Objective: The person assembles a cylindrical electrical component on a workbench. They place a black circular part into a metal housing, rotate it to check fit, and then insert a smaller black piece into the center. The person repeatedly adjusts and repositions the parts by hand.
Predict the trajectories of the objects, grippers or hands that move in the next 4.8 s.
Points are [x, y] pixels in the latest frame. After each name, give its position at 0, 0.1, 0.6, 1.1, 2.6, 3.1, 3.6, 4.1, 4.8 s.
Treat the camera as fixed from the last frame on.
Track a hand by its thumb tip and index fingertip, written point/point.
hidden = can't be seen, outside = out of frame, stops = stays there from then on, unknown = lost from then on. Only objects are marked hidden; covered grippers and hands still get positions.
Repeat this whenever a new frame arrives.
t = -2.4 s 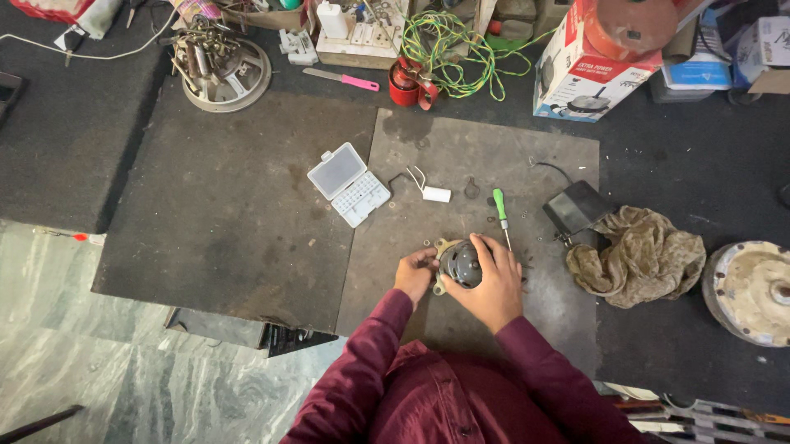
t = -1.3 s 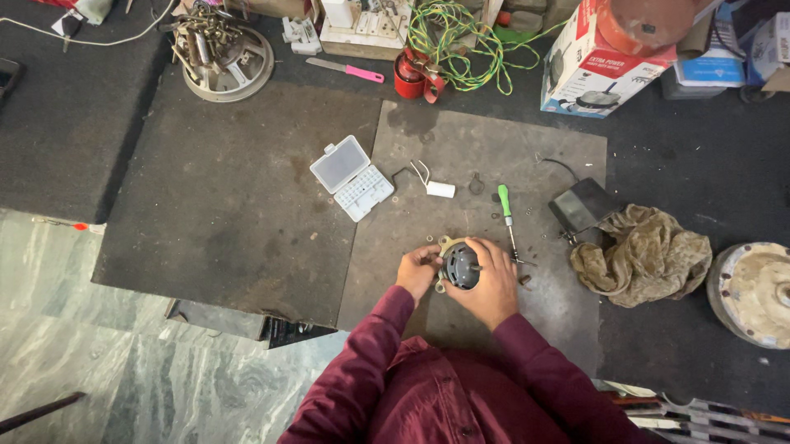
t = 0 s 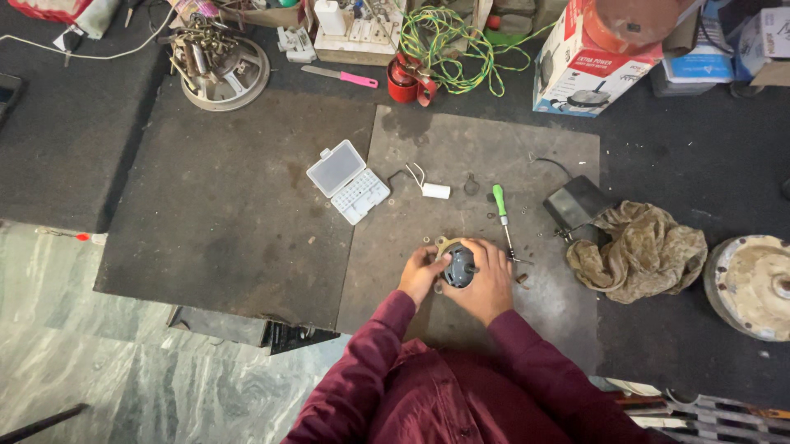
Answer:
flanged metal motor housing with shaft: [457, 265] [457, 265] [461, 266] [462, 269] [463, 268] [466, 266] [475, 268] [479, 273] [484, 276]
long thin metal bolt: [522, 260] [522, 260] hidden hidden [480, 241] [483, 249] hidden hidden hidden
left hand: [446, 257]/[439, 251] [451, 263]/[442, 257] [448, 262]/[440, 256] [454, 268]/[438, 257] [460, 269]/[435, 250] [470, 272]/[444, 249] [480, 275]/[457, 250] [482, 282]/[456, 251] [479, 284]/[460, 251]
right hand: [442, 285]/[466, 240] [446, 292]/[467, 242] [477, 268]/[485, 236] [481, 262]/[482, 252] [476, 249]/[495, 206] [476, 251]/[484, 233] [489, 263]/[490, 256] [496, 262]/[493, 256] [492, 264]/[505, 236]

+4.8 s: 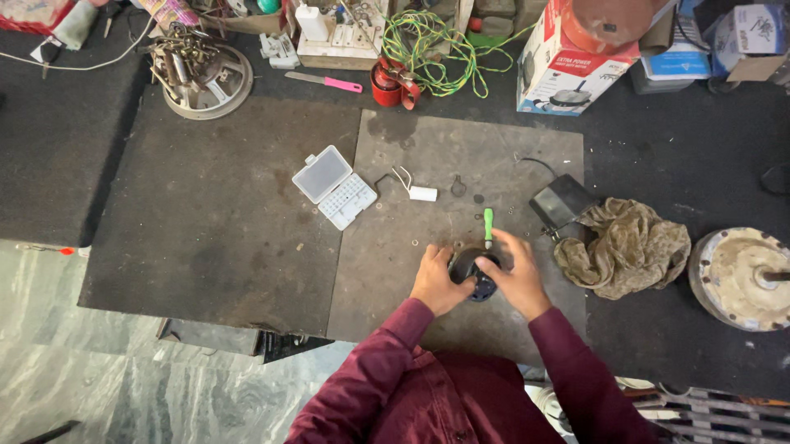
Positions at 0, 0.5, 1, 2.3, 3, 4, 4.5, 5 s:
flanged metal motor housing with shaft: [475, 274] [479, 279] [481, 277] [480, 278] [485, 275] [496, 272] [494, 276] [475, 278]
left hand: [471, 282]/[451, 250] [472, 286]/[458, 250] [481, 289]/[465, 248] [477, 297]/[448, 240] [466, 256]/[457, 254] [467, 295]/[471, 245] [456, 295]/[466, 249] [444, 293]/[456, 248]
right hand: [483, 262]/[495, 234] [486, 269]/[481, 255] [490, 277]/[488, 268] [484, 292]/[482, 253] [509, 274]/[507, 271] [497, 289]/[495, 253] [491, 292]/[492, 254] [486, 272]/[484, 258]

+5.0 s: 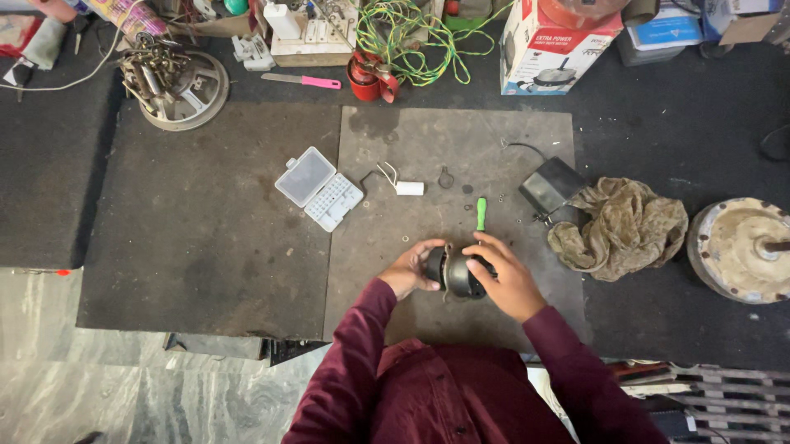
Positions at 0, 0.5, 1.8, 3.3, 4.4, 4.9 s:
flanged metal motor housing with shaft: [464, 273] [463, 272] [470, 271] [470, 271] [448, 254] [446, 257]
left hand: [435, 290]/[444, 243] [439, 289]/[439, 239] [447, 268]/[444, 250] [475, 280]/[436, 248] [427, 254]/[426, 238] [449, 260]/[429, 237]
right hand: [473, 267]/[470, 252] [474, 261]/[472, 251] [488, 263]/[490, 255] [491, 270]/[487, 262] [438, 271]/[448, 224] [444, 279]/[445, 231]

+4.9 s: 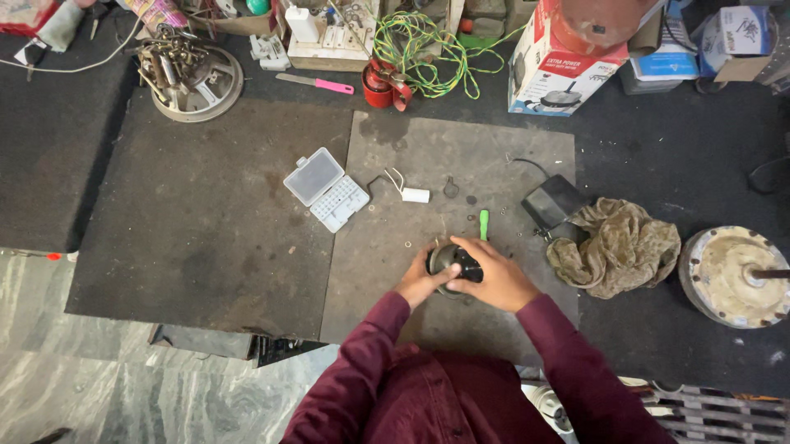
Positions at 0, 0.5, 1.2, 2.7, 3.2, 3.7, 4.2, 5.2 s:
flanged metal motor housing with shaft: [454, 265] [458, 271] [454, 257] [473, 272] [478, 272] stops
black round motor cover: [431, 261] [434, 255] [439, 244] [441, 252] [459, 264] [464, 264] [466, 264] [469, 274]
left hand: [456, 268]/[437, 244] [462, 274]/[436, 242] [456, 279]/[433, 226] [459, 260]/[432, 226] [475, 282]/[448, 235] [482, 280]/[454, 235] [486, 277]/[455, 238] [468, 280]/[467, 240]
right hand: [452, 286]/[456, 239] [467, 252]/[465, 243] [472, 259]/[471, 256] [486, 278]/[500, 253] [487, 273]/[496, 250] [488, 275]/[495, 254] [488, 274]/[497, 254] [475, 282]/[501, 254]

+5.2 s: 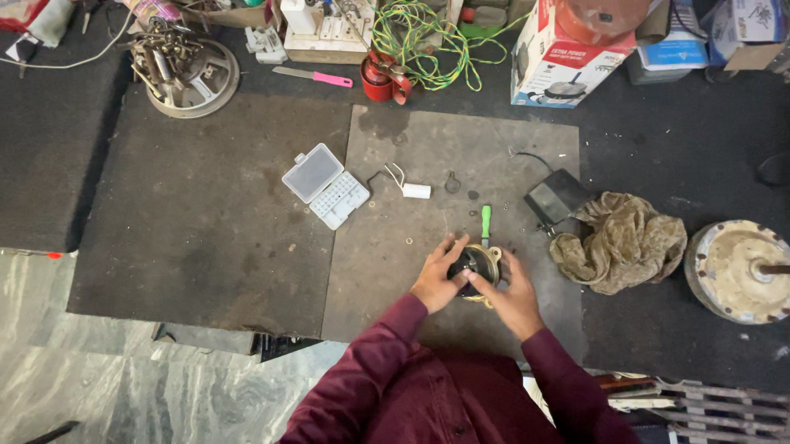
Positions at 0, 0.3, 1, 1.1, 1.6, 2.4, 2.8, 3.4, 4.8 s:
flanged metal motor housing with shaft: [479, 271] [474, 271] [501, 271] [502, 272] [501, 273] [490, 273] [457, 278] [456, 276] [458, 268]
black round motor cover: [467, 270] [459, 273] [503, 271] [505, 273] [503, 275] [491, 277] [456, 285] [455, 286] [458, 267]
left hand: [466, 276]/[464, 235] [461, 275]/[443, 233] [495, 274]/[470, 255] [495, 264]/[477, 254] [486, 259]/[480, 250] [487, 270]/[473, 254] [456, 275]/[453, 253] [454, 271]/[454, 243] [450, 249]/[448, 240]
right hand: [473, 278]/[499, 249] [474, 279]/[495, 251] [522, 262]/[513, 253] [524, 262]/[513, 250] [518, 268]/[512, 252] [508, 270]/[506, 251] [466, 274]/[466, 249] [464, 275]/[472, 240] [510, 243]/[511, 233]

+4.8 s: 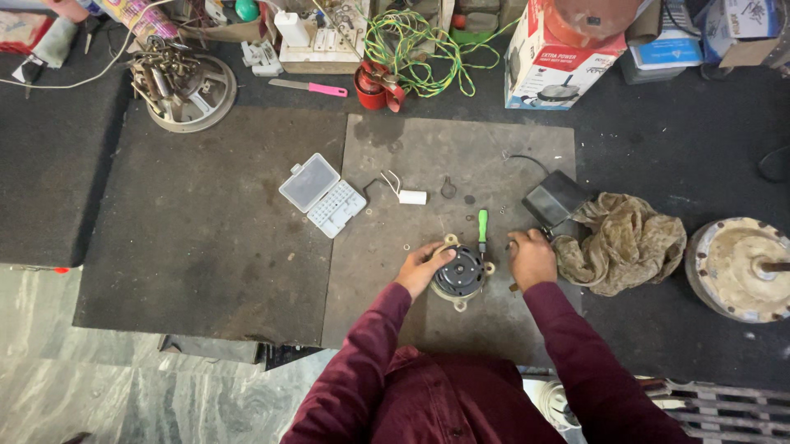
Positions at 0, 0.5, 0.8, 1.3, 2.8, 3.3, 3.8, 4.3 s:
right hand: [511, 246]/[511, 235] [474, 249]/[469, 238] [470, 251]/[467, 238] [471, 252]/[472, 241] [468, 254]/[469, 240] [468, 255]/[466, 243] [465, 256]/[471, 247] [468, 257]/[461, 242]

